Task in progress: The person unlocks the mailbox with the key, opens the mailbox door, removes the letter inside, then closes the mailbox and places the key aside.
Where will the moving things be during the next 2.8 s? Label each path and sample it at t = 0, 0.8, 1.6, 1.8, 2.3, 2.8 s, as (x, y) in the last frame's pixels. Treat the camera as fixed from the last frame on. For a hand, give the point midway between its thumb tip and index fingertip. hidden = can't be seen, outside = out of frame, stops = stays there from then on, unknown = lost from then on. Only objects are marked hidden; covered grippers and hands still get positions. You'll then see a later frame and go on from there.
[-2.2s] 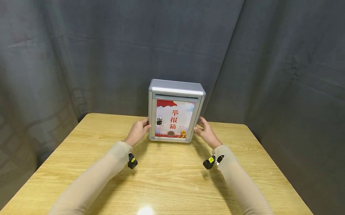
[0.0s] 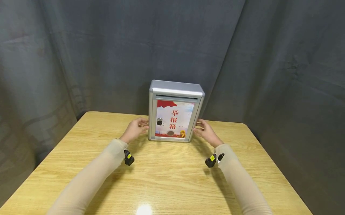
right hand: (197, 126) (195, 134) (197, 136) (189, 137) (164, 125) (161, 123)

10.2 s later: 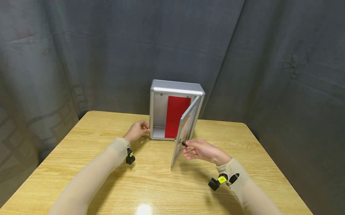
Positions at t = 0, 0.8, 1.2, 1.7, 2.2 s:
black-headed key: (184, 144) (190, 145) (192, 146) stops
left hand: (150, 130) (150, 130) (150, 130) (150, 130) (138, 103)
right hand: (186, 148) (193, 149) (196, 149) stops

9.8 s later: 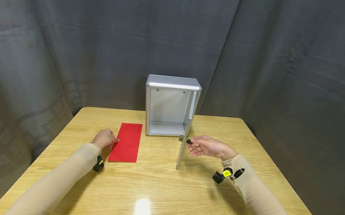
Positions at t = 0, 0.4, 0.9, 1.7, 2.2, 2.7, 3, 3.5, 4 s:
black-headed key: (189, 142) (189, 141) (188, 141) (188, 141) (186, 141) (178, 139) (173, 137) (163, 129) (158, 123)
left hand: (116, 144) (116, 143) (140, 126) (147, 124) stops
right hand: (192, 145) (192, 145) (192, 145) (192, 145) (189, 145) (181, 143) (175, 140) (164, 131) (158, 124)

